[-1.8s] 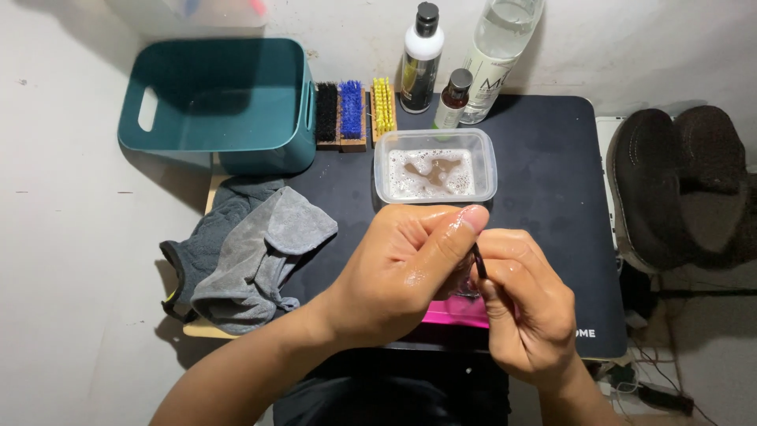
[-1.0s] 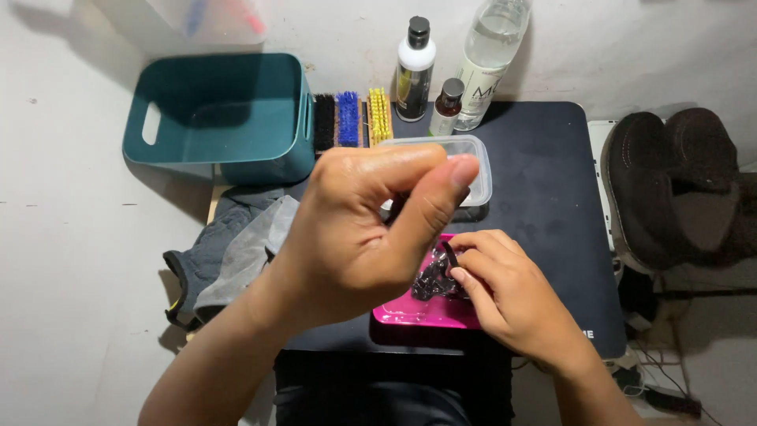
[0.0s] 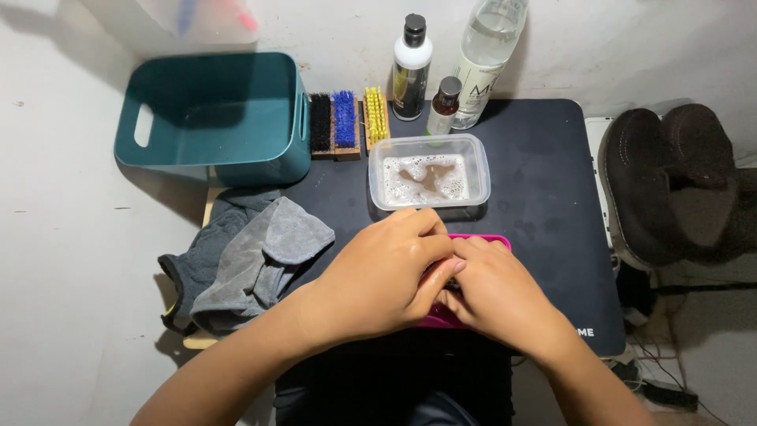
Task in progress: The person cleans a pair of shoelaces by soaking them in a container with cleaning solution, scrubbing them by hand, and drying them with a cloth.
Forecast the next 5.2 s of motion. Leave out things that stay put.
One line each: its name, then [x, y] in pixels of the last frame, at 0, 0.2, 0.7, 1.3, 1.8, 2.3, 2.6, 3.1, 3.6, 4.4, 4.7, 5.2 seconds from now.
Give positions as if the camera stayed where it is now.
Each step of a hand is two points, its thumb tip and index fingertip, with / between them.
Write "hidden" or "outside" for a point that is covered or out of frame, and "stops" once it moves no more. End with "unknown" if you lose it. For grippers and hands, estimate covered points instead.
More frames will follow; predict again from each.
black shoelaces: [452, 283] [475, 267] [423, 212] [430, 248] [462, 280] [415, 250] [372, 214] [318, 227] [446, 247] [475, 275] [462, 267] [493, 273]
left hand: [449, 260]/[439, 268] [481, 245]/[474, 266] [339, 85]/[359, 169] [509, 221]/[442, 250] [459, 285]/[431, 302] [408, 198]/[378, 250] [393, 143]/[376, 215] [436, 138]/[404, 180] [483, 238]/[443, 259] [477, 259]/[490, 234] [468, 207]/[459, 267] [476, 241]/[460, 264]
right hand: [448, 292]/[452, 284] [461, 257]/[471, 289] [449, 272]/[428, 281] [460, 275]/[466, 299] [471, 281]/[452, 286] [453, 275]/[461, 290] [448, 276]/[455, 287] [453, 276]/[465, 287] [498, 276]/[500, 286] [472, 283]/[513, 216] [496, 240]/[454, 220] [496, 211]/[435, 211]

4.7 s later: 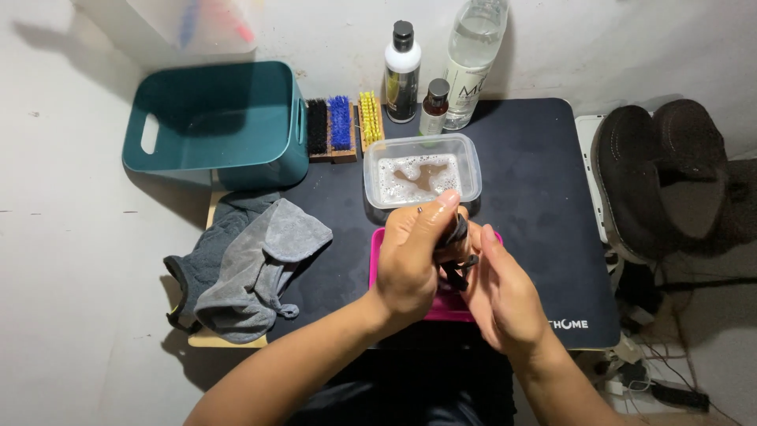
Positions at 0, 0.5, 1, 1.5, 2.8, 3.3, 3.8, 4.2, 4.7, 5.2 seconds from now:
black shoelaces: [453, 254] [481, 259] [453, 263] [428, 268] [436, 256] hidden hidden hidden hidden [476, 253]
pink plastic tray: [438, 278] [438, 278] [438, 278] [438, 278] [438, 278] [438, 278] [438, 278] [438, 278] [439, 267] [532, 256]
left hand: [454, 195]/[448, 252] [463, 227]/[449, 250] [467, 264]/[476, 227] [425, 192]/[414, 245] [429, 210]/[444, 229] [451, 218]/[446, 259] [461, 224]/[445, 275] [463, 240]/[447, 291] [490, 248]/[461, 298] [509, 242]/[469, 264]
right hand: [486, 229]/[446, 213] [484, 201]/[426, 203] [490, 203]/[439, 199] [515, 214]/[455, 225] [447, 259]/[433, 237] [493, 252]/[495, 260] [480, 248]/[481, 251] [478, 244]/[499, 226] [495, 255]/[487, 242] [579, 242]/[562, 234]

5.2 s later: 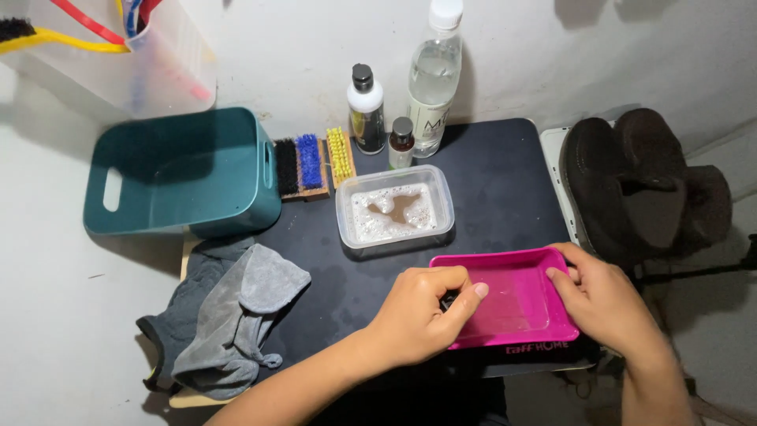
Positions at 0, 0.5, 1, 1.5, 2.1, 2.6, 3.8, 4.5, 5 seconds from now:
black shoelaces: [450, 301] hidden hidden hidden hidden hidden hidden hidden [429, 292]
pink plastic tray: [505, 297] [524, 217] [527, 225] [528, 223] [527, 217] [513, 198] [505, 130] stops
clear plastic container: [394, 207] [394, 207] [394, 207] [394, 207] [394, 207] [394, 207] [460, 214] [514, 196] [506, 201]
pair of brown leather shoes: [639, 187] [639, 187] [639, 187] [639, 187] [639, 187] [639, 187] [639, 187] [646, 189] [709, 226]
left hand: [481, 288]/[444, 313] [502, 323]/[481, 318] [499, 324]/[470, 322] [503, 338]/[485, 333] [503, 335]/[489, 332] [474, 333]/[468, 328] [444, 253]/[458, 268] [531, 231]/[535, 220] [466, 286]/[456, 286]
right hand: [552, 269]/[536, 260] [570, 191]/[565, 185] [575, 243]/[562, 248] [579, 236]/[572, 244] [598, 205]/[570, 237] [559, 170]/[547, 167] [554, 115]/[546, 121] [662, 207]/[701, 210] [742, 236]/outside

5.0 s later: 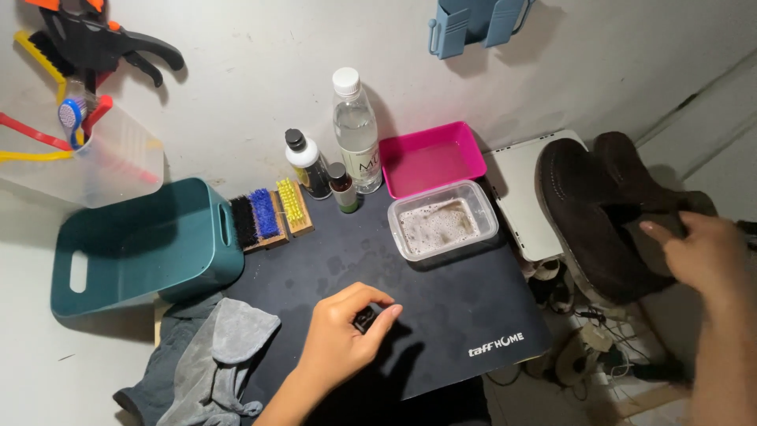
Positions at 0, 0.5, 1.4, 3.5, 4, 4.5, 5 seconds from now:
black shoelaces: [365, 318] [256, 326] [261, 340] hidden hidden hidden hidden
pair of brown leather shoes: [621, 217] [569, 311] [343, 351] [347, 346] stops
light grey cloth: [225, 359] [225, 359] hidden [241, 354] [224, 350] [329, 264] [400, 174]
left hand: [396, 307]/[389, 309] [259, 340]/[254, 303] [264, 357]/[260, 322] unknown
right hand: [645, 222]/[664, 241] [616, 369]/[599, 350] [357, 379]/[343, 362] outside/[113, 410] [118, 354]/[101, 321] [212, 241]/[229, 157] [377, 231]/[338, 68]

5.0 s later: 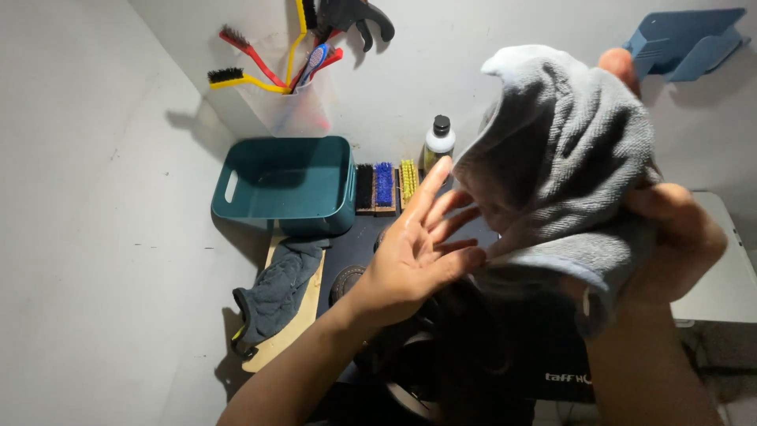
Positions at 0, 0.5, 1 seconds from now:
light grey cloth: [558, 178] [732, 234] outside
left hand: [473, 252]/[447, 159] [531, 235]/[533, 225] outside

